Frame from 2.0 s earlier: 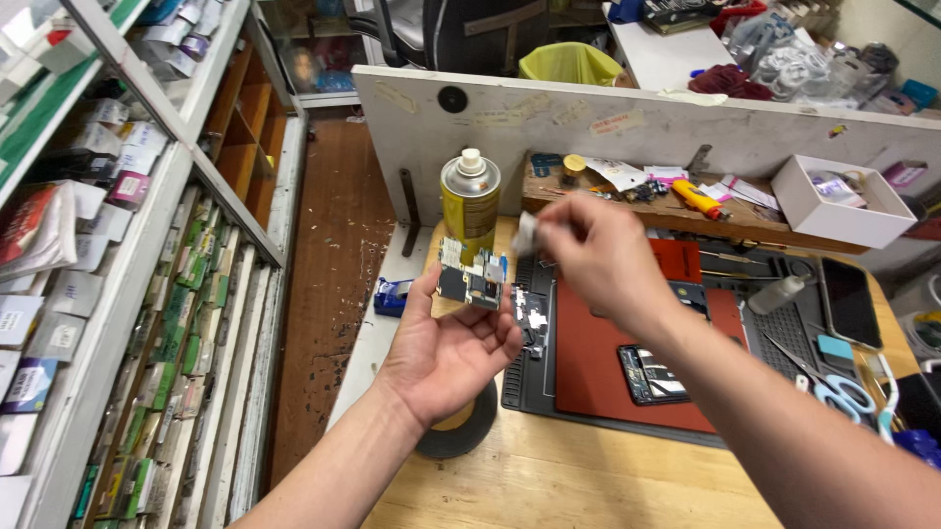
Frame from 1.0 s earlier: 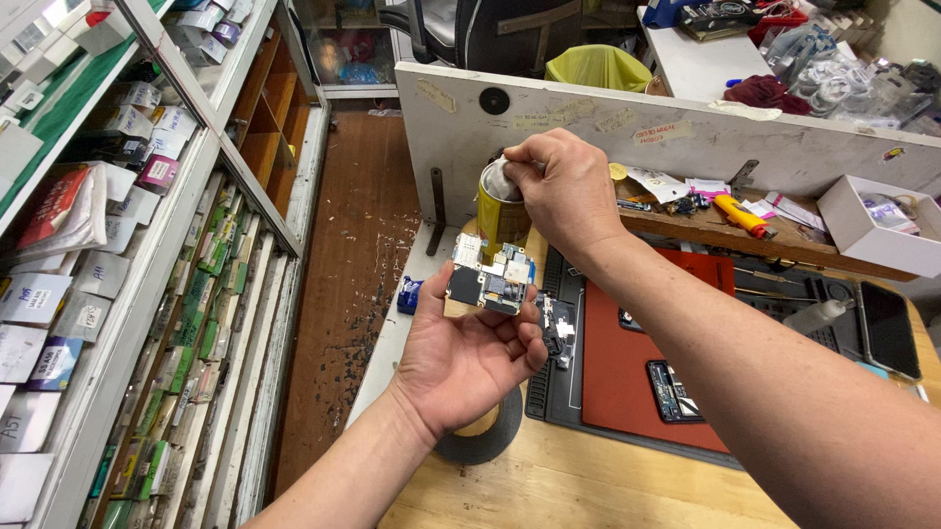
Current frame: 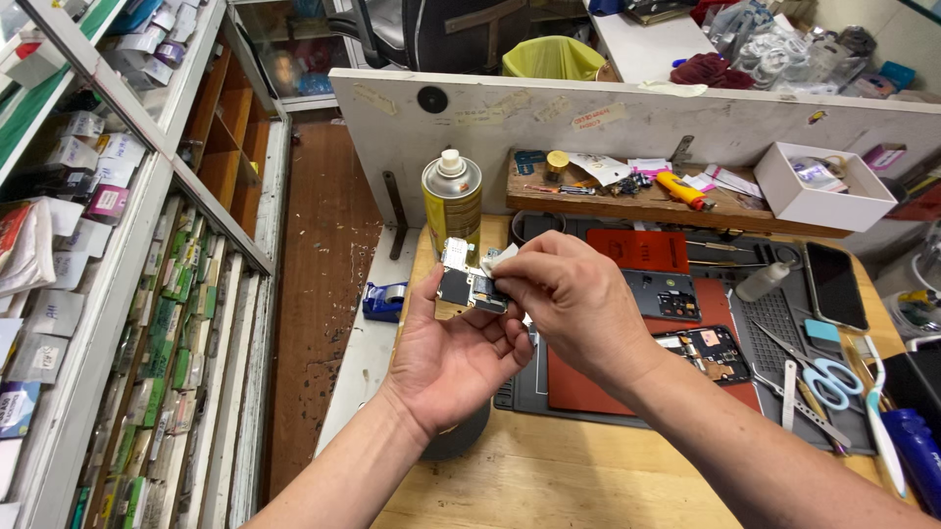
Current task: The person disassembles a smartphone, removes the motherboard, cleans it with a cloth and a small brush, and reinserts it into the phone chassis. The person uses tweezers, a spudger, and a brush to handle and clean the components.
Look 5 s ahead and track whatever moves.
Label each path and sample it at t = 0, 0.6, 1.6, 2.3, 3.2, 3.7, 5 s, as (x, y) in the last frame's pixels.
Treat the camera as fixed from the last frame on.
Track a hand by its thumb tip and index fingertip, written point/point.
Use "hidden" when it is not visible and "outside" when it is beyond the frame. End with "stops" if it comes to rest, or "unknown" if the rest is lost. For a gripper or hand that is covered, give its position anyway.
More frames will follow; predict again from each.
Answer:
phone motherboard: (472, 279) (490, 288) (487, 290) (484, 285) (492, 292) (497, 291) (490, 296)
small white cleaning cloth: (501, 260) (518, 275) (516, 281) (542, 271) (524, 297) (545, 285) (539, 305)
left hand: (435, 264)/(495, 297) (453, 275)/(510, 303) (450, 275)/(511, 310) (442, 270)/(522, 300) (451, 279)/(512, 312) (453, 277)/(525, 312) (450, 284)/(514, 316)
right hand: (504, 285)/(499, 272) (524, 297)/(519, 285) (524, 301)/(521, 289) (569, 268)/(554, 255) (530, 296)/(527, 291) (557, 284)/(553, 279) (558, 311)/(562, 311)

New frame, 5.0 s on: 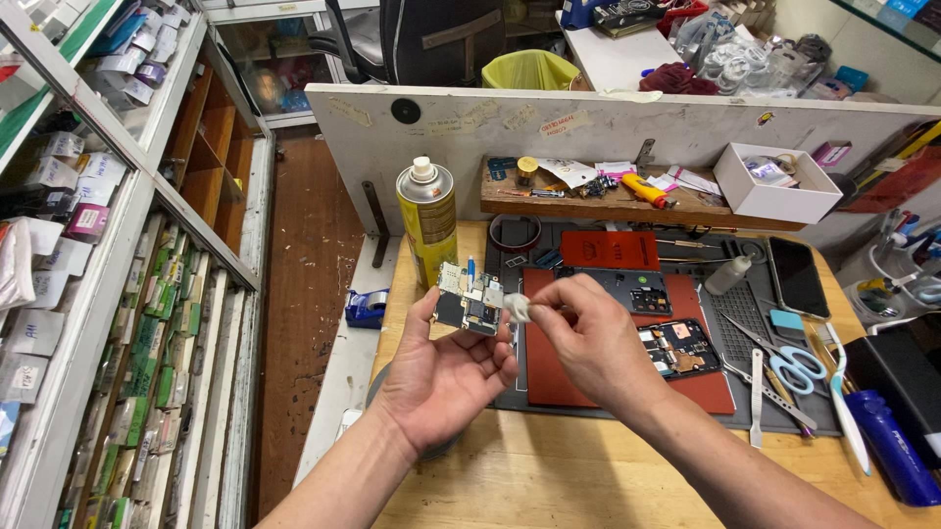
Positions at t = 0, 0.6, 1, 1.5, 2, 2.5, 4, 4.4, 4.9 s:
phone motherboard: (469, 300) (467, 337) (506, 324) (516, 316) (520, 293) (527, 286) stops
small white cleaning cloth: (518, 307) (560, 429) (581, 436) (603, 436) (613, 438) (628, 441) hidden hidden hidden
open phone chassis: (673, 351) (673, 351) (673, 351) (673, 351) (673, 351) (673, 351) (718, 339) (719, 337) (708, 334)
left hand: (430, 290)/(494, 319) (479, 359)/(442, 328) (514, 353)/(485, 303) (540, 336)/(490, 314) (524, 316)/(503, 280) (521, 309)/(514, 269) (661, 388)/(633, 334) (663, 387)/(640, 334) (655, 384)/(643, 353)
right hand: (536, 312)/(540, 312) (571, 409)/(575, 422) (592, 415)/(593, 431) (613, 414)/(612, 428) (624, 417)/(628, 433) (643, 421)/(644, 438) (678, 355)/(672, 347) (681, 355)/(679, 350) (684, 356)/(683, 352)

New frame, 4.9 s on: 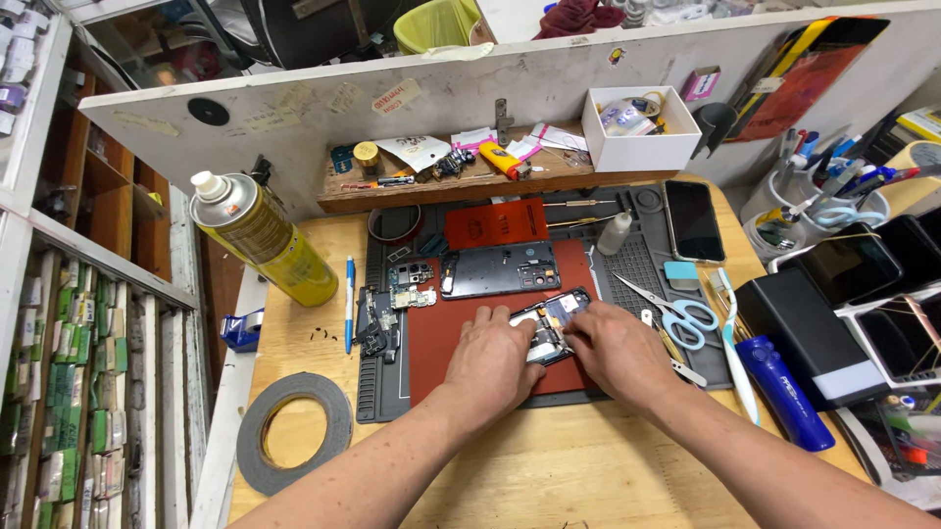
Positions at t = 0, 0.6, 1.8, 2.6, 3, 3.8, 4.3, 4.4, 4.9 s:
small white cleaning cloth: hidden (569, 302) (655, 266) (619, 343) (620, 345) (617, 340) (615, 336) (613, 337) (602, 338)
open phone chassis: (544, 329) (543, 333) (550, 331) (554, 331) (565, 324) (548, 330) (557, 325) (557, 325) (543, 329)
left hand: (536, 374)/(525, 341) (532, 375)/(520, 342) (530, 376)/(519, 341) (529, 372)/(518, 337) (548, 365)/(532, 313) (539, 374)/(518, 326) (533, 373)/(531, 324) (532, 374)/(531, 323) (524, 376)/(512, 321)
right hand: (569, 338)/(572, 332) (577, 303)/(583, 299) (664, 266)/(664, 273) (627, 343)/(627, 330) (630, 339)/(630, 337) (596, 325)/(608, 327) (625, 324)/(624, 316) (624, 328)/(622, 321) (602, 333)/(601, 325)

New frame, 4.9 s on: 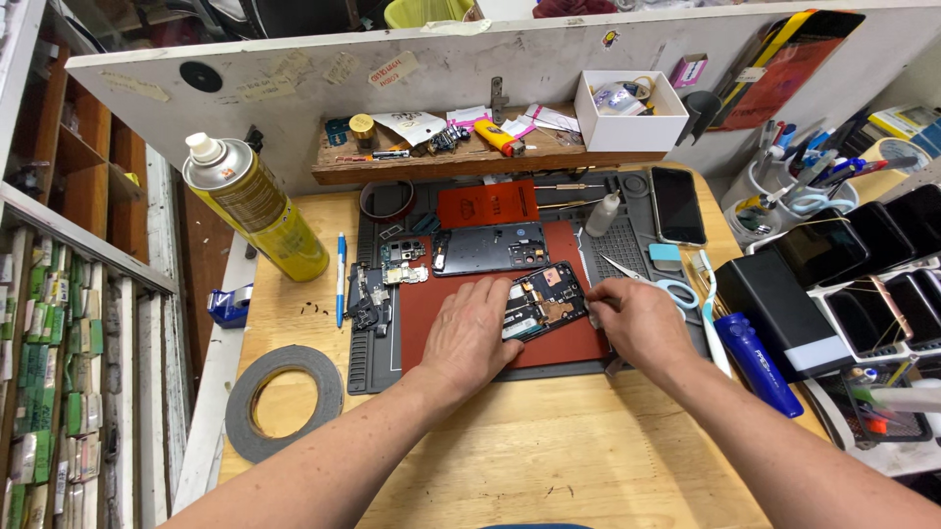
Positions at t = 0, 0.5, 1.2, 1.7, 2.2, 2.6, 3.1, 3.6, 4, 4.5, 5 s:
small white cleaning cloth: (593, 310) (587, 325) (517, 361) (544, 379) (582, 401) stops
open phone chassis: (535, 303) (531, 309) (515, 309) (519, 312) (539, 316) (538, 312) (540, 313) (537, 315) stops
brass-handled precision blade tool: (654, 325) (654, 325) (654, 325) (654, 325) (654, 325) (654, 325) (654, 325) (655, 323) (649, 304) (640, 275) (576, 279)
flat metal spudger: (618, 353) (618, 353) (618, 353) (618, 353) (618, 353) (657, 347) (655, 342) (653, 337) stops
left hand: (515, 347)/(506, 293) (517, 357)/(499, 279) (470, 371)/(443, 303) (490, 362)/(478, 303) (499, 360)/(499, 303) (503, 361)/(497, 299) (504, 361)/(498, 303) (502, 362)/(495, 305) (504, 364)/(496, 305) (505, 364)/(495, 305) (537, 329)/(519, 293)
right hand: (592, 308)/(591, 301) (583, 320)/(579, 316) (513, 363)/(515, 356) (558, 387)/(561, 379) (674, 333)/(679, 322) (640, 317)/(670, 327) (663, 337)/(668, 327) (667, 328)/(673, 317) (661, 345)/(667, 346) (637, 282)/(641, 276) (559, 277)/(552, 290)

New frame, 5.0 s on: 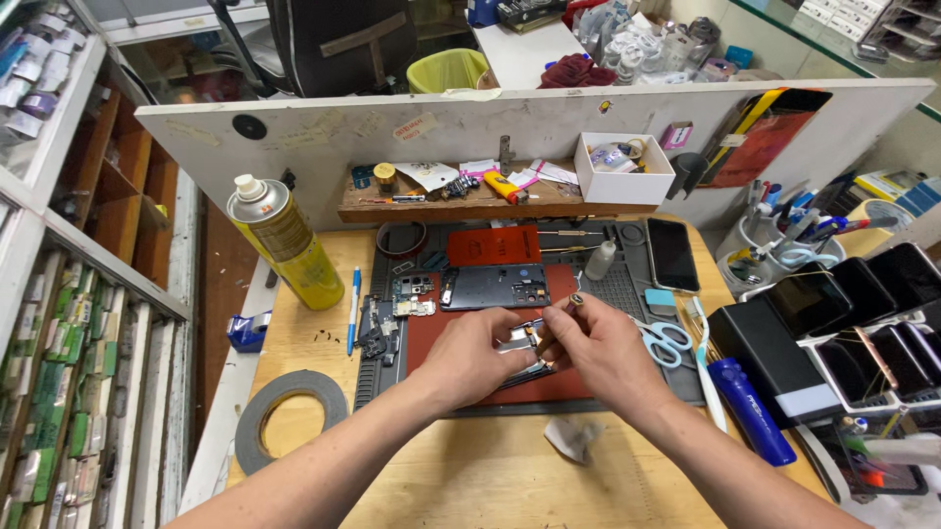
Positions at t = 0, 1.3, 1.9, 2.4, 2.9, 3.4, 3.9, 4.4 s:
open phone chassis: (526, 353) (493, 360) (486, 361) (489, 359) (532, 341) (536, 342) (504, 354) (505, 356)
brass-handled precision blade tool: (563, 313) (493, 326) (474, 347) (474, 346) hidden hidden hidden (491, 320)
left hand: (529, 360)/(514, 327) (471, 386)/(449, 328) (473, 393)/(453, 339) (474, 393)/(454, 337) (471, 393)/(457, 347) (471, 391)/(445, 356) (473, 394)/(457, 340) (472, 383)/(452, 341)
right hand: (550, 312)/(544, 324) (499, 323)/(503, 310) (488, 341)/(492, 333) (486, 339)/(493, 334) (460, 342)/(453, 325) (450, 340)/(438, 337) (470, 333)/(457, 319) (493, 324)/(491, 312)

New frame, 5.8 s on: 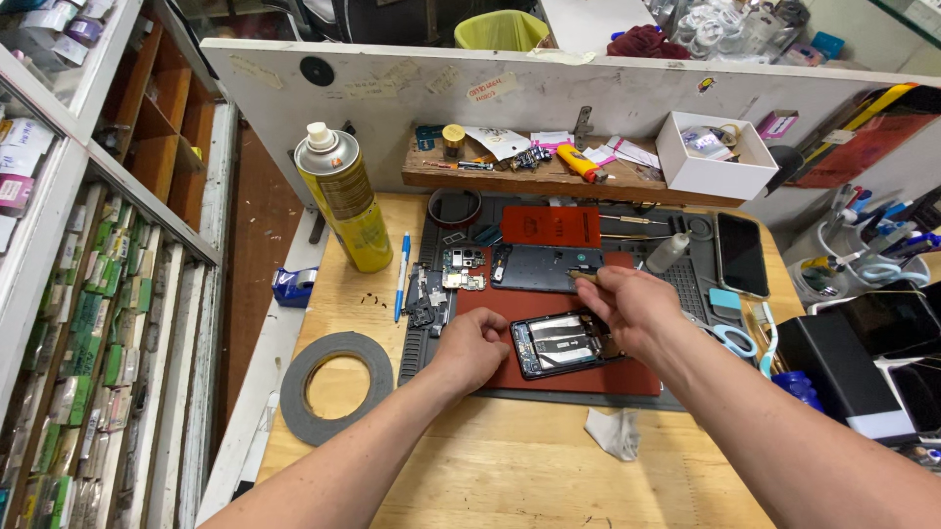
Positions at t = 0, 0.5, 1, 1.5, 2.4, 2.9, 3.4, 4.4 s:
open phone chassis: (568, 344) (567, 342) (568, 343) (568, 343) (568, 343) (568, 343) (561, 343) (603, 333)
brass-handled precision blade tool: (584, 273) (566, 280) (565, 275) (556, 296) (573, 314) (572, 316) (561, 335) hidden
left hand: (503, 350)/(502, 327) (504, 350)/(503, 327) (511, 322)/(511, 309) (509, 300)/(513, 307) (450, 320)/(446, 298) (479, 302)/(479, 279) (540, 388)/(513, 311) (539, 386)/(519, 330)
right hand: (606, 272)/(602, 271) (588, 273)/(588, 273) (580, 270)/(578, 265) (573, 287)/(569, 282) (593, 306)/(589, 304) (589, 307)/(585, 304) (569, 329)/(565, 311) (533, 344)/(535, 323)

